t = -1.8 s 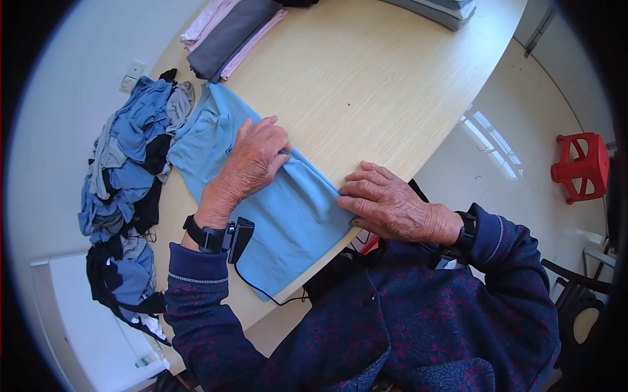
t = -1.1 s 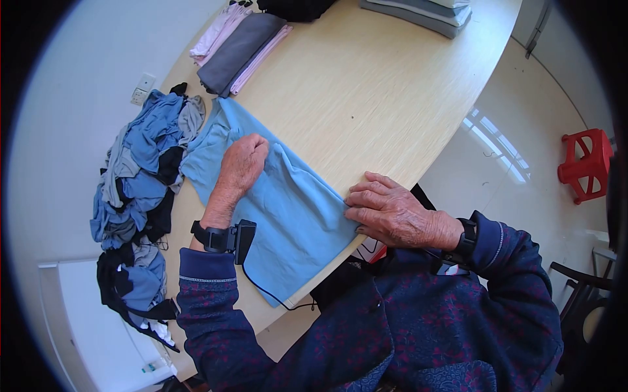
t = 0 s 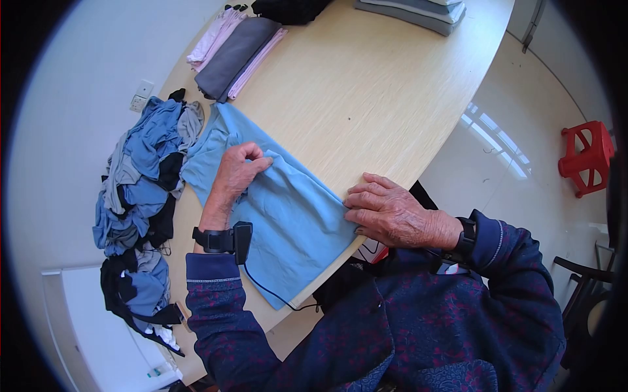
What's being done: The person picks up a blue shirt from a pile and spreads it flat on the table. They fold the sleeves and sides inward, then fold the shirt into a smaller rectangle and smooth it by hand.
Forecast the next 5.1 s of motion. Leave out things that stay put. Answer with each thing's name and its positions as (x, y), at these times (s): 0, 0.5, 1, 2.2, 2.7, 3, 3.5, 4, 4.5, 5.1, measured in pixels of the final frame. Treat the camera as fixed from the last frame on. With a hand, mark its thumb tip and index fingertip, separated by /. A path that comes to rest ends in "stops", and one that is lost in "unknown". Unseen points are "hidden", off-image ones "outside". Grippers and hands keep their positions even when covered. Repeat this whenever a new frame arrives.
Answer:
left hand: (270, 161)/(259, 166) (269, 158)/(262, 163) (280, 177)/(263, 159) (357, 288)/(340, 235) (340, 305)/(311, 255) (332, 306)/(303, 259) (325, 311)/(295, 266) (314, 320)/(283, 279) (313, 319)/(282, 280) (317, 311)/(284, 269)
right hand: (363, 232)/(352, 217) (364, 232)/(357, 218) (364, 222)/(360, 209) (292, 209)/(258, 178) (293, 266)/(251, 238) (294, 267)/(256, 242) (264, 248)/(234, 220) (267, 298)/(241, 277) (235, 259)/(210, 234) (282, 274)/(247, 247)

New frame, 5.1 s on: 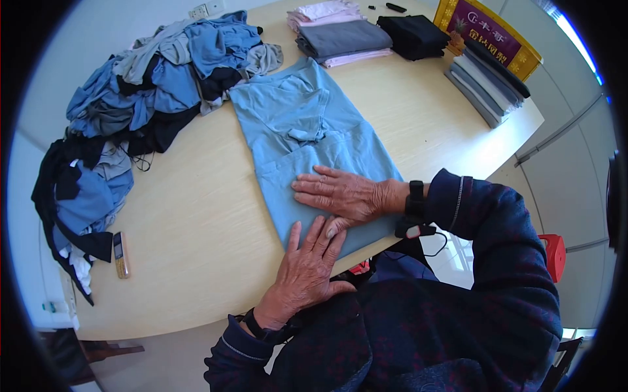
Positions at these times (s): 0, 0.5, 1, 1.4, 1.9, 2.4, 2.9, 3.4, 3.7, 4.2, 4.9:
light blue T-shirt: (316, 157) (316, 157) (316, 157) (316, 157) (316, 157) (316, 157) (316, 157) (316, 157) (316, 157) (316, 157) (323, 169)
left hand: (353, 287)/(342, 229) (352, 290)/(342, 231) (350, 287)/(345, 229) (347, 286)/(345, 229) (336, 282)/(311, 231) (363, 270)/(342, 213) (344, 278)/(311, 222) (328, 283)/(318, 236) (316, 288)/(321, 255) (317, 288)/(317, 258) (347, 271)/(325, 242)
right hand: (329, 237)/(298, 194) (319, 193)/(294, 150) (365, 202)/(348, 156) (361, 189)/(344, 145) (398, 240)/(386, 190) (351, 259)/(341, 202) (387, 223)/(387, 172) (400, 246)/(388, 194) (409, 249)/(396, 211) (414, 235)/(408, 210) (394, 225)/(396, 210)

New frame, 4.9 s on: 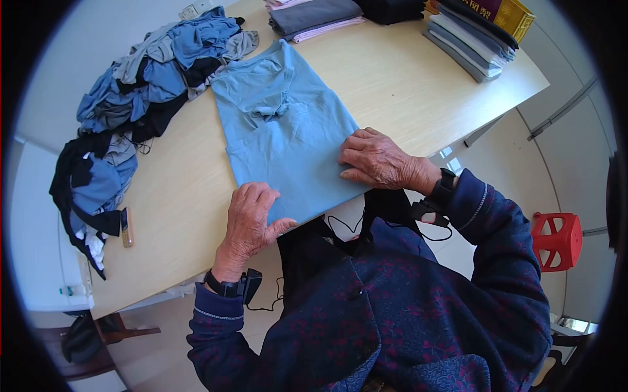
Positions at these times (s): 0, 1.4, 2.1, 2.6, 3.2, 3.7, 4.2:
light blue T-shirt: (290, 133) (312, 172) (295, 160) (299, 143) stops
left hand: (296, 222)/(275, 194) (273, 275)/(273, 255) (222, 195)/(224, 196) (239, 125)/(241, 126) (270, 137)/(245, 107) (290, 147)/(267, 110) (290, 145)/(267, 110)
right hand: (345, 176)/(348, 161) (411, 203)/(404, 194) (379, 119)/(375, 119) (323, 83)/(321, 89) (286, 107)/(285, 75) (286, 126)/(285, 91) (312, 97)/(320, 70)

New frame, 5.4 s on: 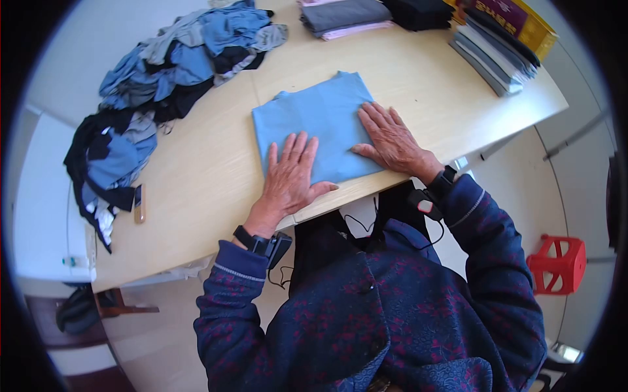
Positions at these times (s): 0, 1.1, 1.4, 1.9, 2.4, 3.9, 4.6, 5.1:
light blue T-shirt: (320, 135) (320, 135) (320, 135) (327, 144) (325, 140) (326, 119) (330, 124) (324, 132)
left hand: (331, 187)/(311, 139) (355, 183)/(329, 136) (294, 134)/(279, 105) (268, 119)/(262, 106) (264, 113)/(260, 105) (331, 181)/(317, 133) (353, 174)/(352, 125) (326, 190)/(337, 138)
right hand: (355, 149)/(365, 110) (355, 149)/(363, 111) (367, 112)/(369, 78) (354, 91)/(351, 76) (358, 87)/(354, 75) (412, 132)/(403, 136) (436, 120)/(419, 121) (433, 120)/(417, 120)

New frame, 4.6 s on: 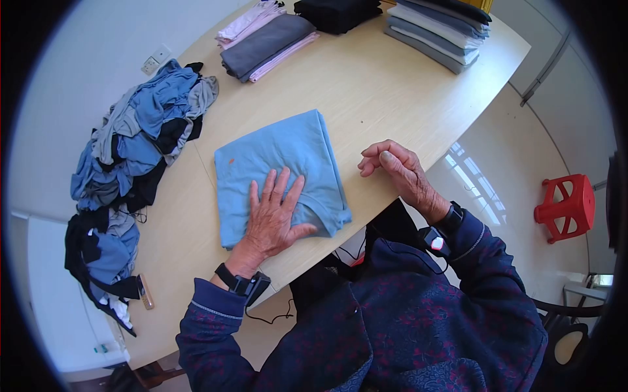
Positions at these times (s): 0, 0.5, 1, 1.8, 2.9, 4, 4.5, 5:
light blue T-shirt: (281, 178) (276, 191) (271, 192) (262, 186) (272, 199) stops
left hand: (315, 229)/(298, 179) (291, 257)/(284, 204) (302, 263)/(279, 232) (291, 243)/(265, 208) (316, 273)/(287, 225) (284, 281)/(253, 235) (286, 282)/(256, 237) unknown
right hand: (382, 151)/(364, 156) (378, 151)/(363, 153) (317, 131)/(311, 116) (313, 174)/(307, 162) (277, 272)/(242, 239) (244, 263)/(212, 235) (202, 179)/(195, 175) (207, 172)/(202, 179)

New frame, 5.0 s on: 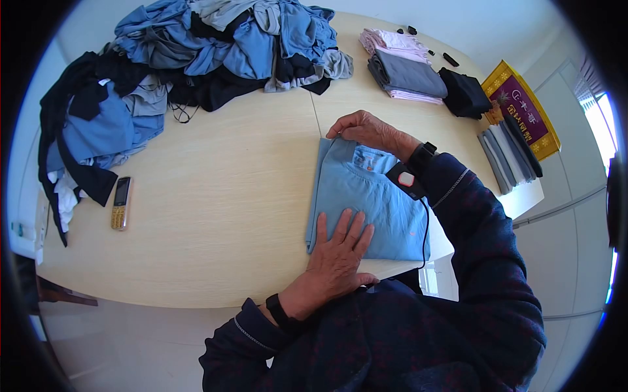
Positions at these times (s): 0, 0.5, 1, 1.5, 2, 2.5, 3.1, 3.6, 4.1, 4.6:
right hand: (344, 137)/(329, 138) (351, 140)/(339, 134) (357, 146)/(355, 141) (349, 149)/(347, 144) (355, 148)/(339, 143) (346, 145)/(342, 143) (321, 137)/(320, 129) (337, 212)/(323, 171) (319, 167)/(318, 132) (375, 252)/(357, 205)

